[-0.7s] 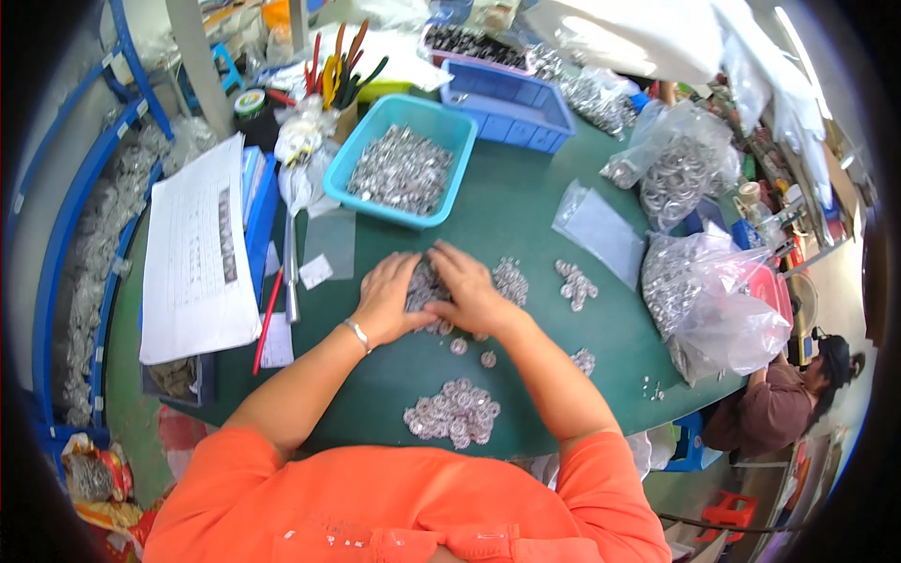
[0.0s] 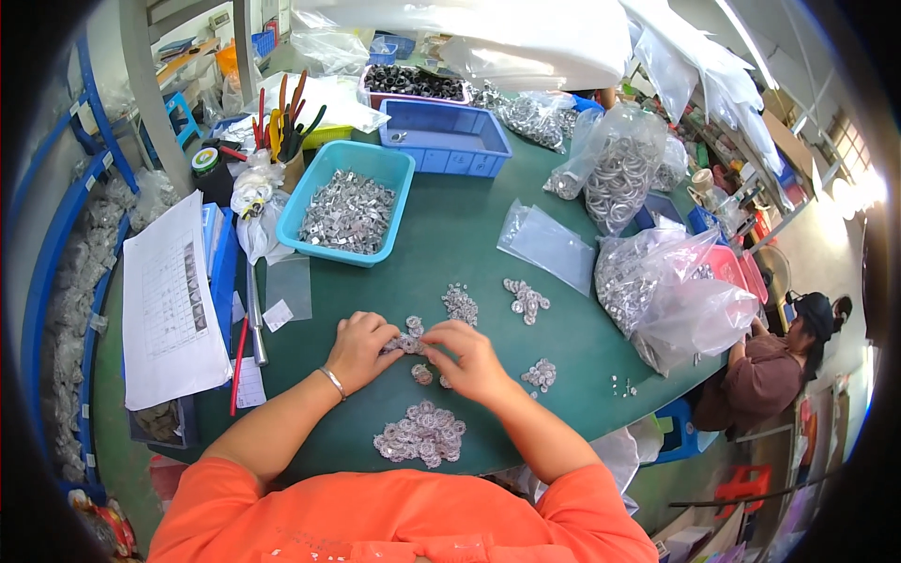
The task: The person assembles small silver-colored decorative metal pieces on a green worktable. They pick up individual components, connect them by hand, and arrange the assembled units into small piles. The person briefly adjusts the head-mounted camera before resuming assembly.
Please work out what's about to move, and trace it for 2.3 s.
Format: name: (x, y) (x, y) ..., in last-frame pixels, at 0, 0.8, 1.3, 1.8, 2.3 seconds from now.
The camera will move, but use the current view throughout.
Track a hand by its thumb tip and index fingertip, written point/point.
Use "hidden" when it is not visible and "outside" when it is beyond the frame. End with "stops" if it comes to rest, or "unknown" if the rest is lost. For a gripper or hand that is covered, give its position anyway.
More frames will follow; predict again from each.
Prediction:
left hand: (399, 355)/(396, 338) (390, 358)/(386, 338) (394, 358)/(394, 343) (400, 354)/(386, 329) (396, 328)/(391, 324)

